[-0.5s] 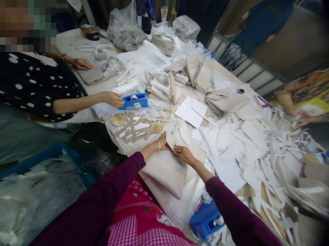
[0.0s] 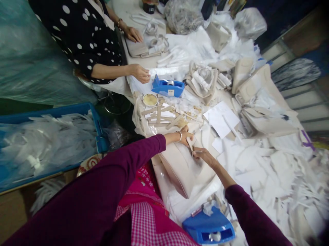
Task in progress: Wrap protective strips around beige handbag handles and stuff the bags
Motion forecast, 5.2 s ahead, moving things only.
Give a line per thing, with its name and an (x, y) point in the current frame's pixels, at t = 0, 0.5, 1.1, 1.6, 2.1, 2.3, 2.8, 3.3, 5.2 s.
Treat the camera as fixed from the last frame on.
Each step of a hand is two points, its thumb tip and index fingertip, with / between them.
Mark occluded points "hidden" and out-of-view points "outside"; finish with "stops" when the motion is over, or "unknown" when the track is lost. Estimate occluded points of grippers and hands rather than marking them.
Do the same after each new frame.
left hand: (189, 146)/(191, 140) (190, 148)/(189, 141) (184, 150)/(190, 141) (183, 149)/(190, 139) (181, 142)/(189, 138) (181, 138)/(189, 136) (185, 138)/(192, 139) (188, 147)/(195, 144) unknown
right hand: (193, 153)/(196, 156) (191, 151)/(193, 156) (191, 150)/(195, 155) (189, 151)/(193, 156) (189, 154)/(190, 158) (188, 154)/(186, 156) (188, 152)/(185, 152) unknown

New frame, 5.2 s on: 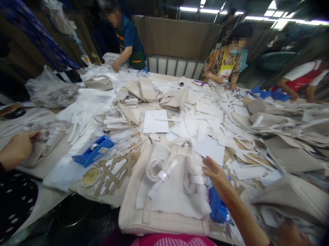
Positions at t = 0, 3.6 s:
right hand: (204, 170)/(203, 158) (124, 103)/(126, 105)

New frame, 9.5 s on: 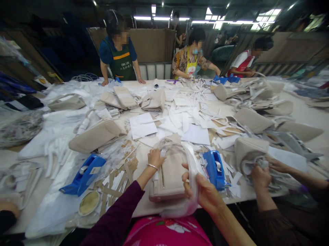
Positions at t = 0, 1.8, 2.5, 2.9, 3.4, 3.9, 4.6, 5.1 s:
beige handbag with gold zipper: (172, 176) (170, 174) (171, 177) (163, 175) (163, 174) (163, 174) (163, 178) (165, 180)
left hand: (165, 157)/(161, 153) (155, 144)/(153, 144) unknown
right hand: (198, 174)/(187, 164) (195, 192)/(190, 187) (192, 175)/(193, 179) (183, 165)/(185, 167) (181, 154)/(179, 156) (172, 158)/(171, 160) (174, 134)/(174, 133) (179, 157)/(177, 156)

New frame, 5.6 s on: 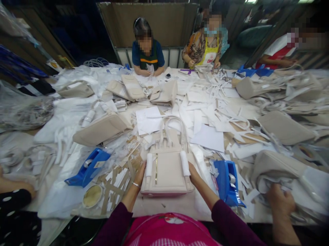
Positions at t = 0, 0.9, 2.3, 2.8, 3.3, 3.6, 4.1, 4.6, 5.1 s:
beige handbag with gold zipper: (168, 171) hidden (169, 134) (169, 134) (165, 162) (166, 173) (166, 170) (172, 172) (172, 171)
white foam sheet: hidden hidden (198, 96) (197, 94) (210, 88) (212, 125) (189, 138) (173, 154) (169, 155)
right hand: (184, 162)/(183, 160) (222, 157)/(215, 161) (193, 97)/(191, 98) (192, 96)/(191, 98) (226, 81)/(224, 82) (227, 113)/(227, 113) (198, 117)/(195, 114) (171, 133)/(168, 131) (165, 136)/(160, 134)

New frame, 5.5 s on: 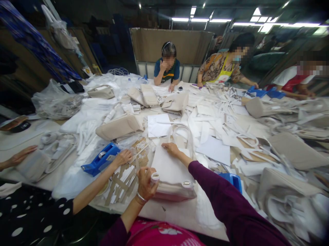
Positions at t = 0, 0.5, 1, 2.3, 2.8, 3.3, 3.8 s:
beige handbag with gold zipper: (174, 176) (171, 177) (170, 176) (169, 165) (170, 175) (171, 175) (175, 174)
white foam sheet: (171, 165) (174, 168) (172, 165) (173, 160) (174, 167) (176, 174) (176, 174)
left hand: (156, 180)/(157, 176) (161, 167)/(160, 167) (162, 170)/(161, 170) (162, 169)/(168, 161) (177, 177)/(181, 170) (185, 152)/(190, 154) (181, 146)/(181, 145)
right hand: (166, 148)/(162, 147) (165, 160)/(161, 152) (162, 173)/(160, 165) (196, 130)/(193, 129) (214, 137)/(212, 132) (227, 204)/(230, 204) (227, 238)/(219, 224)

